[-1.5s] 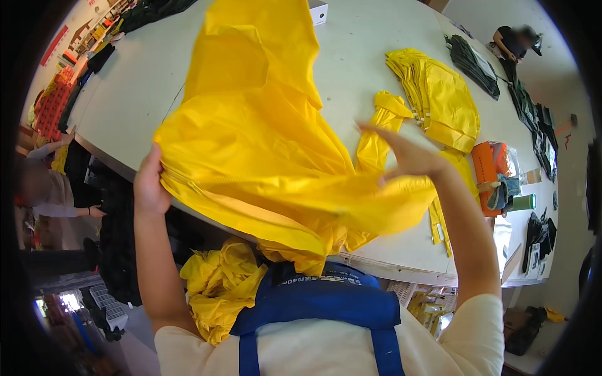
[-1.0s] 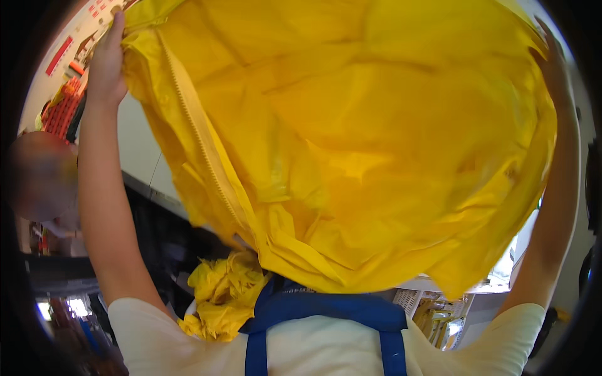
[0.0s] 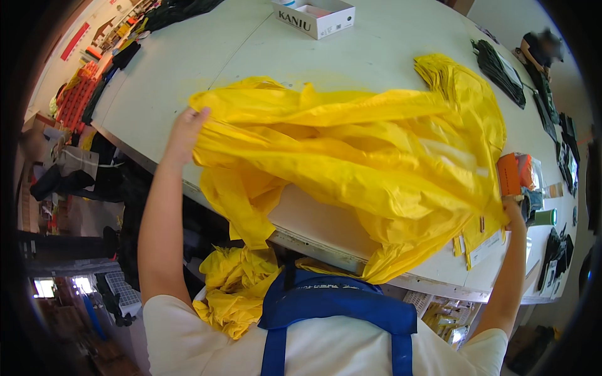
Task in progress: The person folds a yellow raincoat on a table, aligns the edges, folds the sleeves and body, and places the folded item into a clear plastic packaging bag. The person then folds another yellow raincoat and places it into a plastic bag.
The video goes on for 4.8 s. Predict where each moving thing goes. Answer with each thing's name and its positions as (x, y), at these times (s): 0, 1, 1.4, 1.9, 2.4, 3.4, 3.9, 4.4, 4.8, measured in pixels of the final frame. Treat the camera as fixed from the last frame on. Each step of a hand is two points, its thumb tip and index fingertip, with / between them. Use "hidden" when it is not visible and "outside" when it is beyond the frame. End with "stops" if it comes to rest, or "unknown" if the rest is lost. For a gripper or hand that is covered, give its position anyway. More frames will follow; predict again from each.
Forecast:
yellow raincoat: (353, 160) (325, 167) (308, 181) (335, 168) (332, 182) (339, 188) (333, 187) (331, 186) (325, 184)
left hand: (209, 109)/(215, 106) (227, 180)/(232, 135) (232, 191)/(241, 148) (238, 147)/(236, 137) (150, 116)/(156, 111) (357, 215)/(356, 211) (358, 204)/(358, 200) (357, 212)/(353, 204) (361, 207)/(355, 203)
right hand: (499, 212)/(502, 209) (361, 192)/(357, 180) (321, 241)/(326, 228) (319, 175)/(325, 178) (480, 228)/(482, 230) (418, 210)/(413, 208) (422, 215)/(417, 212) (420, 219)/(417, 216) (422, 218)/(420, 212)

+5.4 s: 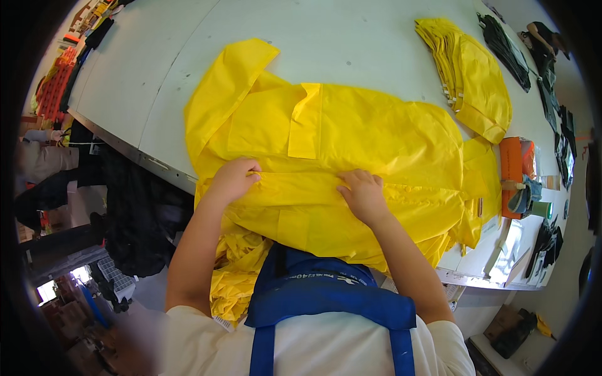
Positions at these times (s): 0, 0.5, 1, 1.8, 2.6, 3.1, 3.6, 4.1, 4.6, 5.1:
yellow raincoat: (329, 169) (330, 171) (321, 166) (283, 164) (267, 165) (257, 195) (254, 187) (259, 191) (297, 178) (341, 170)
left hand: (260, 176)/(256, 174) (266, 184)/(261, 181) (237, 188)/(230, 180) (210, 180)/(201, 170) (200, 171)/(201, 162) (203, 198)/(199, 190) (212, 209)/(205, 206) (223, 228)/(206, 220) (185, 180)/(181, 166) (306, 131)/(296, 117)
right hand: (341, 188)/(344, 175) (340, 187)/(345, 185) (350, 186)/(357, 184) (226, 222)/(218, 218) (218, 212)/(208, 208) (223, 215)/(210, 215) (232, 223)/(219, 224) (229, 223)/(228, 218) (371, 173)/(378, 159) (479, 191)/(488, 187)

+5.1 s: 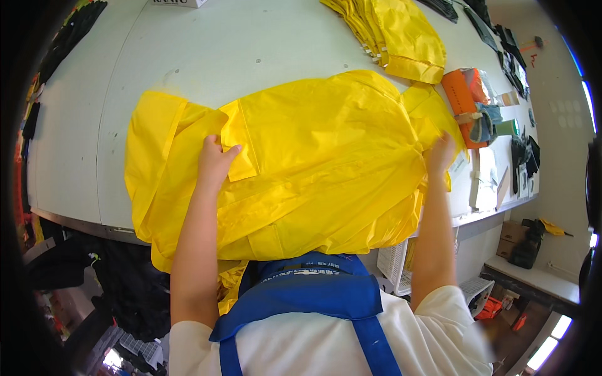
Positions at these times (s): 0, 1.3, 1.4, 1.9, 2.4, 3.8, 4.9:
yellow raincoat: (287, 169) (271, 171) (270, 172) (232, 205) (261, 154) (269, 148) (270, 158)
small metal thread snips: hidden (345, 214) (355, 222) (373, 187) (388, 153) (312, 116) (314, 196)
left hand: (239, 145)/(227, 134) (188, 165)/(162, 141) (167, 231)/(129, 229) (83, 241)/(81, 227) (264, 172)/(251, 154) (300, 185)/(300, 162) (289, 210)/(288, 210)
right hand: (436, 138)/(444, 132) (339, 213)/(333, 197) (348, 226)/(345, 202) (410, 179)/(410, 179) (380, 159)/(382, 163) (302, 128)/(310, 121) (320, 200)/(314, 190)

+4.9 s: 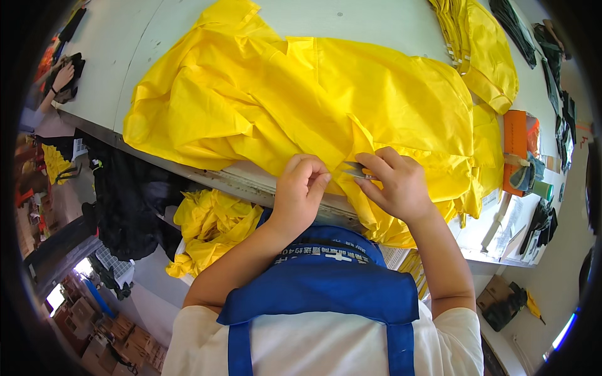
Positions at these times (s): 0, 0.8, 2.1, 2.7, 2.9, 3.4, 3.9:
yellow raincoat: (325, 113) (322, 112) (318, 129) (276, 108) (264, 88) (364, 112) (329, 119)
small metal thread snips: (358, 170) (356, 173) (391, 170) (446, 90) hidden hidden hidden
left hand: (325, 175)/(324, 175) (325, 179)/(321, 179) (342, 245)/(348, 212) (145, 132)/(149, 125) (81, 119)/(92, 103) (67, 106)/(76, 98) (46, 93)/(52, 79)
right hand: (363, 177)/(362, 163) (352, 176)/(358, 164) (374, 190)/(379, 174) (439, 99)/(433, 91) (486, 95)/(477, 86) (498, 164)/(502, 169) (462, 249)/(461, 238)

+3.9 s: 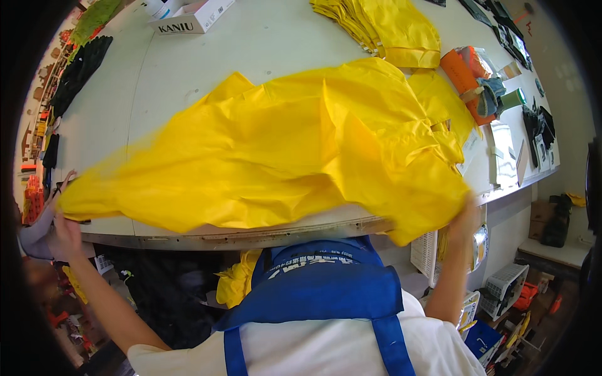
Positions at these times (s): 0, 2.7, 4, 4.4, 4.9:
yellow raincoat: (292, 155) (279, 78) (269, 127) (278, 137) (296, 137)
left hand: (60, 210)/(60, 199) (124, 151)/(123, 138) (138, 238)/(139, 237) (188, 194)/(175, 180) (228, 192)/(223, 169)
right hand: (465, 195)/(460, 188) (481, 146)/(472, 142) (476, 175)/(478, 179) (435, 152)/(443, 139) (438, 139)/(449, 135)

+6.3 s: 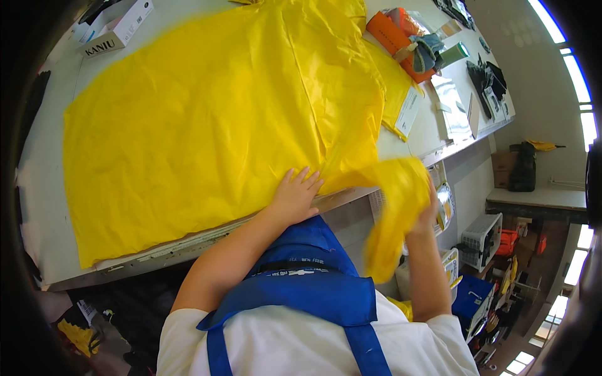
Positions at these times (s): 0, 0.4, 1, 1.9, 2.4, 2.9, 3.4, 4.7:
yellow raincoat: (235, 122) (234, 120) (217, 127) (197, 123) (227, 111) (224, 111) stops
small metal thread snips: hidden (376, 103) (376, 103) (376, 103) (382, 99) (369, 100) (333, 103) (339, 111)
left hand: (316, 207)/(323, 180) (301, 178)/(299, 170) (174, 234)/(160, 238) (188, 185)/(191, 174) (268, 86)/(281, 85) (276, 77)/(294, 75) (273, 85)/(290, 81) (302, 94)/(307, 83)
right hand: (420, 189)/(396, 176) (330, 108)/(324, 86) (322, 125)/(320, 113) (207, 132)/(208, 138) (376, 102)/(385, 92) (374, 105)/(366, 95) (340, 115)/(342, 86) (339, 127)/(351, 98)

